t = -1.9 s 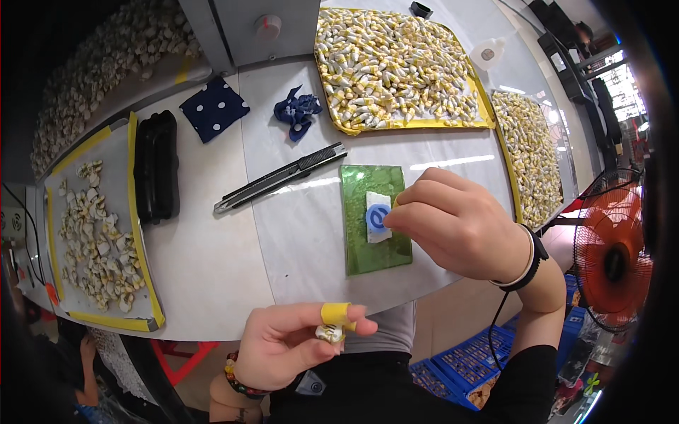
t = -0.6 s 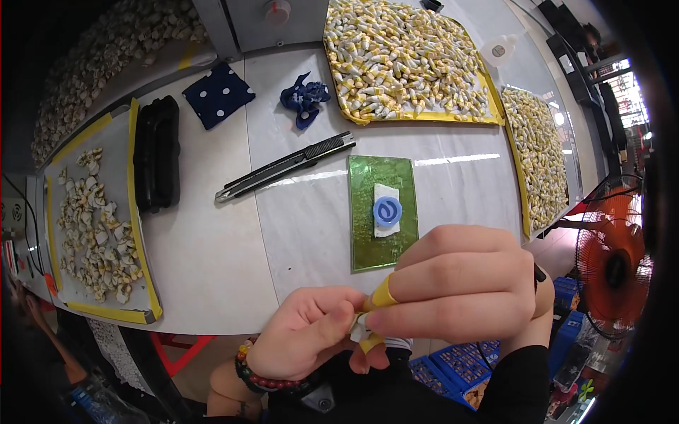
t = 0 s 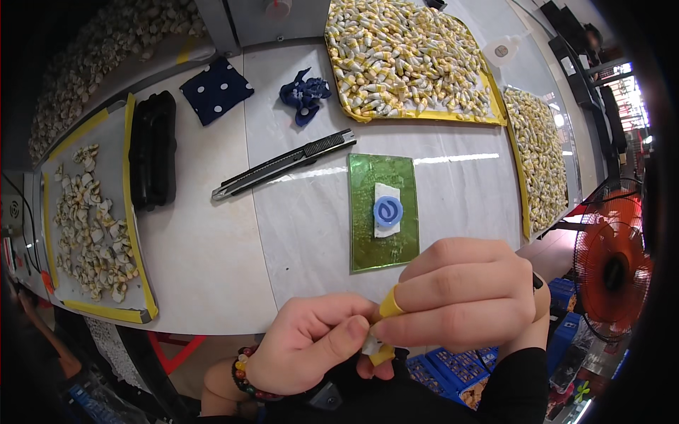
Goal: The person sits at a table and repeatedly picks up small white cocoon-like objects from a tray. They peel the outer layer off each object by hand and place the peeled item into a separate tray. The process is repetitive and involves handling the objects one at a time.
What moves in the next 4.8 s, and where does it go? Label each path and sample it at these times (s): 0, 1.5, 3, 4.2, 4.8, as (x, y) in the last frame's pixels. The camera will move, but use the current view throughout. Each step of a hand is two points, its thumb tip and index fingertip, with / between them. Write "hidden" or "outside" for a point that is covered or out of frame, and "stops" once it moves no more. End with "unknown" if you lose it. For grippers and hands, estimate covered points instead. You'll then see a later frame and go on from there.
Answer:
white and gold figurine torso: (370, 344) (379, 371) (381, 347) (396, 365) (397, 364)
white and gold figurine limb: hidden (396, 380) (399, 323) hidden hidden
left hand: (353, 321)/(392, 329) (383, 384)/(387, 351) (351, 332)/(389, 342) (391, 347)/(393, 358) (394, 341)/(394, 356)
right hand: (398, 333)/(398, 313) (428, 364)/(429, 375) (549, 172)/(550, 163) (400, 359)/(417, 332) (401, 357)/(415, 331)

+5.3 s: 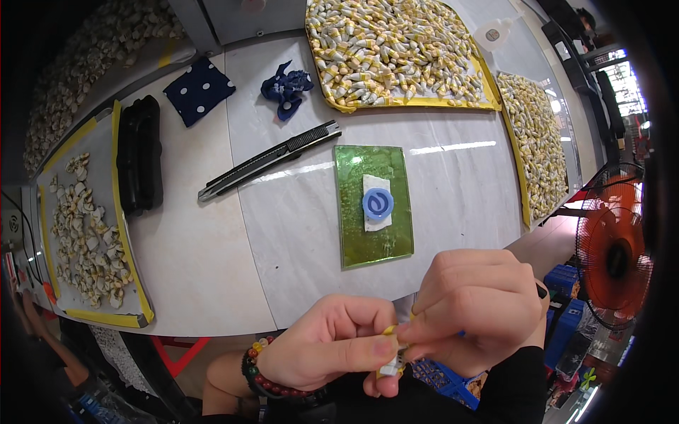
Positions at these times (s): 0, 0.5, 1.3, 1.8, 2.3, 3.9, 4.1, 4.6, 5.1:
white and gold figurine torso: (390, 366) (396, 369) (406, 360) (398, 349) (364, 352) (288, 374) (285, 357) (300, 341) (338, 339)
white and gold figurine limb: hidden (407, 349) (422, 353) (398, 359) (371, 364) (279, 390) (279, 369) (288, 348) (334, 344)
left hand: (387, 341)/(389, 354) (394, 339)/(411, 357) (385, 353)/(413, 339) (394, 373)/(403, 330) (360, 377)/(373, 336) (249, 397)/(300, 356) (248, 382)/(294, 336) (256, 362)/(310, 317) (304, 360)/(341, 314)
right hand: (394, 359)/(409, 330) (413, 347)/(420, 332) (433, 345)/(431, 340) (437, 355)/(429, 349) (538, 153)/(540, 145) (418, 219)/(411, 206) (413, 215)/(410, 204) (404, 278)/(411, 275) (395, 332)/(384, 340)

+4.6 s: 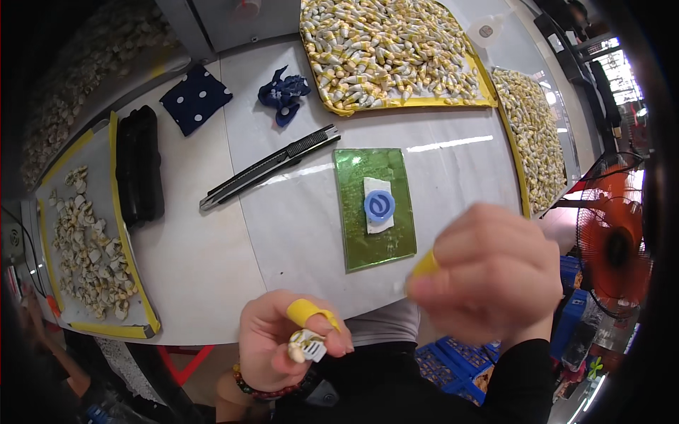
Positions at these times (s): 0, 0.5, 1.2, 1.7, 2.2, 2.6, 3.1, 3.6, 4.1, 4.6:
white and gold figurine torso: (309, 346) (346, 341) (356, 365) (372, 367) (376, 370) (370, 345) (371, 364) (377, 365) (378, 350) (374, 361)
white and gold figurine limb: (297, 353) (341, 347) (380, 375) (394, 374) (399, 377) (388, 363) (369, 373) (380, 371) (376, 346) (384, 354)
white and gold figurine limb: hidden (371, 341) (375, 355) (383, 357) (388, 359) (387, 343) (383, 379) (392, 377) (387, 363) (391, 368)
left hand: (266, 368)/(317, 322) (313, 364)/(347, 317) (376, 373)/(358, 343) (385, 376)/(372, 351) (388, 379)/(378, 351) (385, 354)/(367, 327) (365, 375)/(371, 339) (376, 375)/(375, 349) (368, 374)/(373, 335) (358, 403)/(357, 359)
right hand: (408, 279)/(415, 277) (402, 332)/(391, 341) (382, 345)/(395, 346) (387, 353)/(408, 349) (390, 353)/(409, 350) (392, 351)/(403, 342) (397, 370)/(393, 358) (389, 371)/(392, 357) (399, 364)/(395, 341) (404, 362)/(398, 339)

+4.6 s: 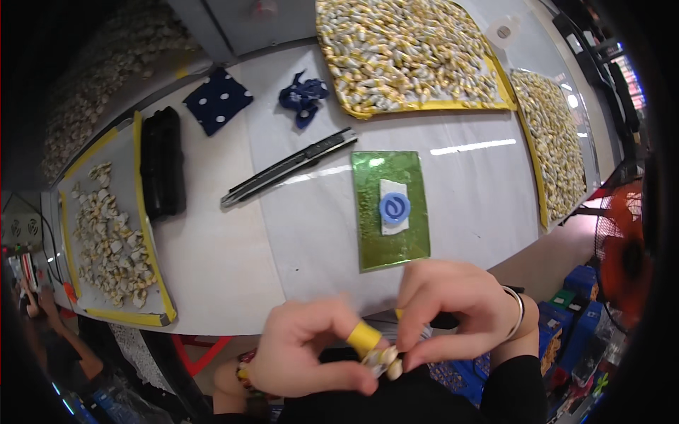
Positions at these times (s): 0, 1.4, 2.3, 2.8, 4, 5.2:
white and gold figurine torso: hidden hidden (338, 362) (337, 339) (373, 343) (394, 352)
white and gold figurine limb: hidden hidden (470, 83) (417, 210) (375, 330) (390, 335)
left hand: (358, 401)/(362, 358) outside/(260, 415) (328, 384)/(348, 345) (309, 356)/(350, 315) (349, 323)/(387, 338) (377, 325)/(412, 337)
right hand: (408, 365)/(404, 340) (475, 86)/(473, 83) (479, 89)/(485, 84) (437, 214)/(430, 205) (403, 333)/(392, 326) (406, 326)/(405, 326)

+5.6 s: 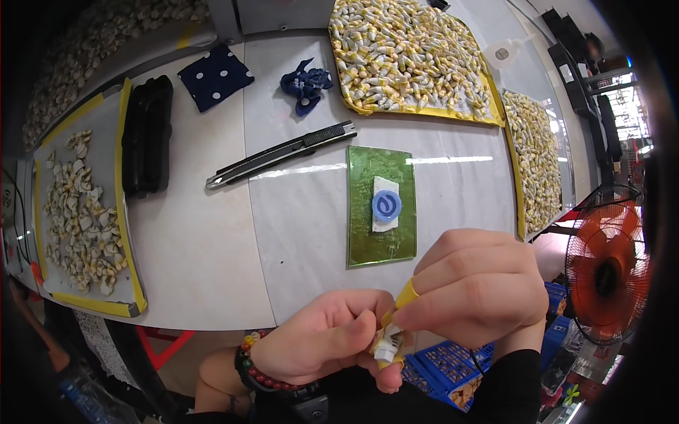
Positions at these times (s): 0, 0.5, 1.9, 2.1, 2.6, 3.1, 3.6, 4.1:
white and gold figurine torso: (386, 348) (367, 331) (350, 350) (344, 338) (362, 323) (371, 346) (378, 359) (367, 344)
white and gold figurine limb: (394, 330) (353, 322) (364, 365) (356, 355) (366, 330) (392, 359) (400, 370) (362, 364)
white and gold figurine limb: hidden hidden hidden hidden (387, 321) (388, 336) (392, 350) (381, 361)
left hand: (359, 314)/(395, 341) (337, 339)/(378, 313) (341, 379)/(355, 328) (337, 366)/(339, 312) (336, 340)/(364, 298) (382, 362)/(378, 320) (392, 371)/(383, 339) (379, 360)/(374, 312)
right hand: (410, 313)/(409, 308) (612, 193)/(619, 181) (411, 207)/(406, 200) (420, 222)/(416, 219) (415, 321)/(407, 318) (397, 338)/(405, 333) (398, 351)/(410, 347) (402, 358)/(409, 346)

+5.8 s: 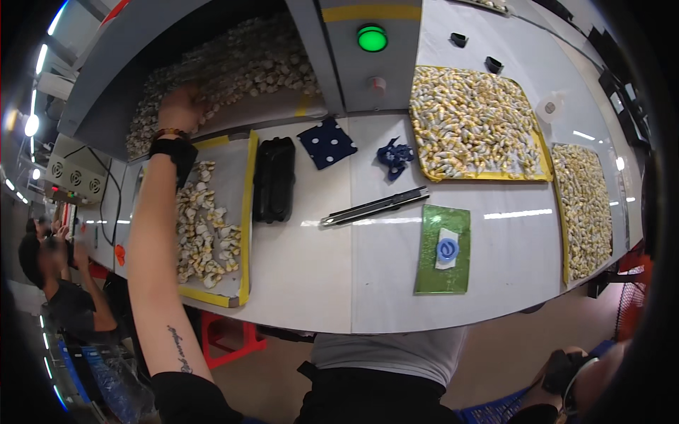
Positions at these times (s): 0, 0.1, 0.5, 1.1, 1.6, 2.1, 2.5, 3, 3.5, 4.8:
white and gold figurine torso: hidden hidden hidden (393, 350) (403, 321) (398, 320) (418, 323) (425, 330) (426, 335) (428, 343)
white and gold figurine limb: hidden hidden hidden hidden (459, 251) (457, 267) (455, 283) (431, 314) (431, 320) (436, 341)
left hand: (204, 100)/(198, 89) (197, 97)/(189, 91) (311, 413)/(316, 382) (389, 367)/(396, 333) (397, 340)/(408, 305) (384, 320)/(415, 305) (402, 309)/(436, 309) (405, 317)/(439, 323) (413, 323)/(438, 333) (412, 350)/(439, 335)

